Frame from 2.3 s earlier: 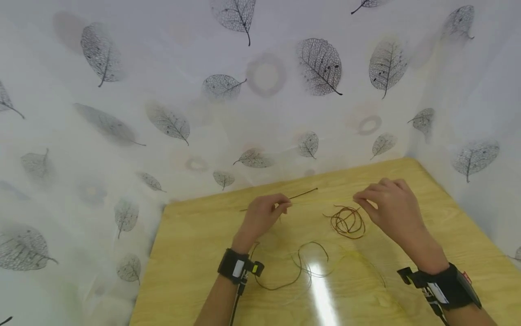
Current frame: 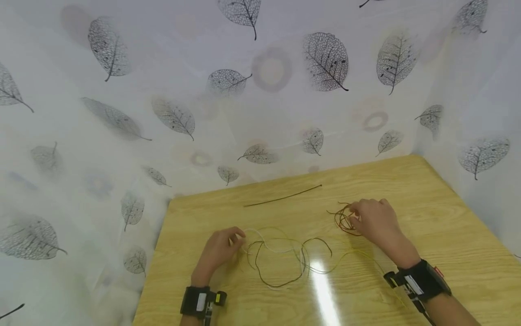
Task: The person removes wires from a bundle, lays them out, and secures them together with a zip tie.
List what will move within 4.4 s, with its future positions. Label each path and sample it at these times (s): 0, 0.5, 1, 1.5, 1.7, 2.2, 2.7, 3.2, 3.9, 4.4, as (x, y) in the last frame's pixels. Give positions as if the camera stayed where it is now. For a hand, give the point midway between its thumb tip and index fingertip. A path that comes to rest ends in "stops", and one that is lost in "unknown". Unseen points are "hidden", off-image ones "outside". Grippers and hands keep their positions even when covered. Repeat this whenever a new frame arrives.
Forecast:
brown wire: (344, 218) (339, 220) (337, 219) (338, 192) (337, 190) (330, 183) (325, 179) (310, 179) (293, 230) (295, 229)
red wire: (346, 223) (342, 224) (338, 224) (327, 208) (316, 206) (302, 205) (282, 215) (265, 204) stops
left hand: (245, 240) (285, 222) (325, 211) (330, 195) (324, 191) (301, 182) (276, 178) (251, 180) (221, 235) (233, 244)
right hand: (350, 218) (347, 220) (341, 204) (348, 193) (354, 192) (363, 187) (377, 182) (371, 182) (365, 229) (362, 242)

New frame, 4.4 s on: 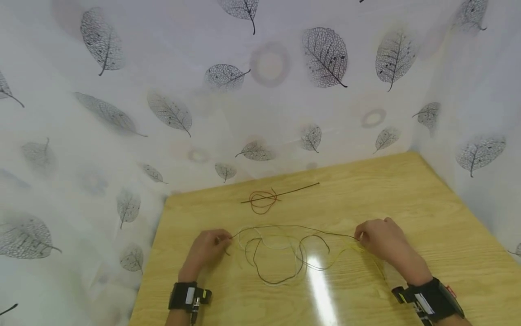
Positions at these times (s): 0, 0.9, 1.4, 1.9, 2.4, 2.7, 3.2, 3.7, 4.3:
red wire: (263, 202) (263, 202) (273, 197) (272, 194) (284, 184) (286, 194) (289, 196) (270, 193) (286, 192)
left hand: (230, 241) (251, 208) (266, 207) (264, 198) (277, 186) (285, 185) (267, 187) (259, 184) (257, 198)
right hand: (359, 239) (342, 223) (336, 220) (328, 218) (291, 187) (285, 186) (310, 195) (293, 193) (315, 193)

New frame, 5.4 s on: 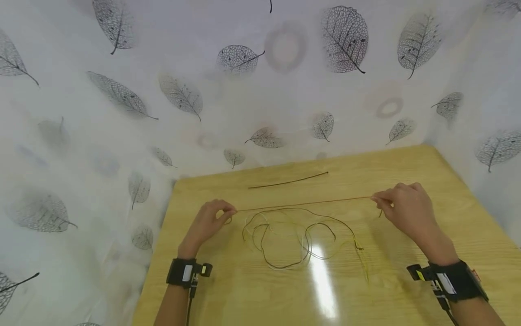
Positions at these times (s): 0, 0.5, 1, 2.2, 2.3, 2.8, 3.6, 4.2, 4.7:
yellow wire: (339, 247) (339, 247) (339, 247) (285, 223) (284, 222) (292, 220) stops
red wire: (304, 204) (307, 207) (304, 222) (293, 218) stops
black wire: (297, 264) (297, 264) (297, 264) (297, 264) (295, 262) (293, 257) (292, 255) stops
white wire: (297, 237) (297, 237) (297, 237) (297, 234) (297, 232) (294, 230) (289, 229) stops
left hand: (235, 214) (233, 215) (235, 220) (269, 231) (267, 230) (260, 223) (263, 222) (260, 221) (256, 220)
right hand: (375, 200) (383, 204) (373, 219) (307, 243) (308, 240) (325, 227) (315, 232) (305, 255) (323, 249)

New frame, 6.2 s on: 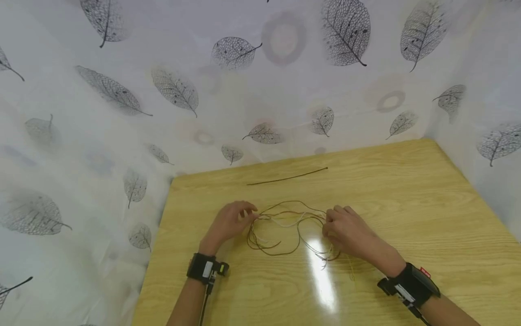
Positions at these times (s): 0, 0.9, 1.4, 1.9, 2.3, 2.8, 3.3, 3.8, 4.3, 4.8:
black zip tie: (288, 178) (289, 178) (286, 180) (282, 189) (278, 185) (276, 193) (281, 210) (298, 233) (289, 225) (281, 225)
left hand: (257, 215) (253, 189) (248, 192) (239, 193) (238, 184) (238, 184) (251, 193) (280, 221) (290, 238) (271, 218)
right hand: (327, 237) (324, 224) (328, 221) (323, 207) (302, 194) (297, 206) (295, 229) (291, 233) stops

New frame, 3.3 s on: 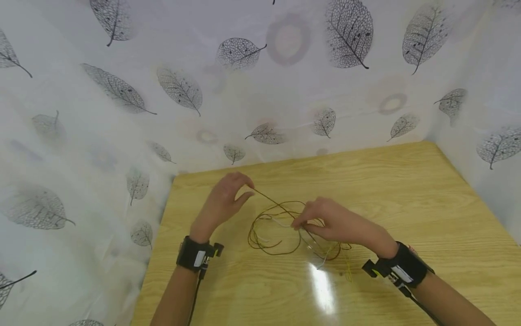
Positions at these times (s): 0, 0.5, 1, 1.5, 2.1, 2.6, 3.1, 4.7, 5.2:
black zip tie: (283, 209) (300, 233) (291, 225) (283, 224) (280, 246) (278, 251) (286, 245) (297, 229) (301, 237)
yellow wire: (282, 216) (282, 216) (282, 216) (282, 216) (282, 216) (282, 216) (282, 216) (282, 216) (308, 213)
red wire: (291, 213) (291, 213) (291, 213) (291, 213) (291, 213) (291, 213) (291, 213) (291, 213) (308, 210)
left hand: (253, 192) (282, 220) (292, 236) (274, 216) (272, 219) (274, 229) (286, 238) (293, 236) (292, 225)
right hand: (297, 228) (293, 232) (289, 231) (290, 233) (284, 263) (281, 267) (289, 254) (300, 247) (312, 202)

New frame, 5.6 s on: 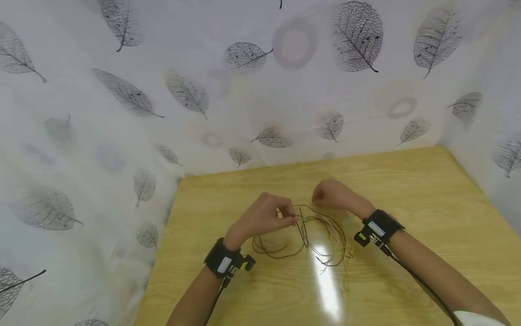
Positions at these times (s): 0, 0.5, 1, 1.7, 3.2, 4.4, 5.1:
black zip tie: (305, 241) (303, 240) (303, 240) (300, 213) stops
brown wire: (304, 206) (294, 205) (295, 205) (306, 206) stops
left hand: (296, 222) (292, 222) (293, 222) (298, 213) (298, 205) (300, 197) (301, 199)
right hand: (314, 202) (300, 209) (301, 207) (295, 190) (299, 202) (298, 198) (300, 196)

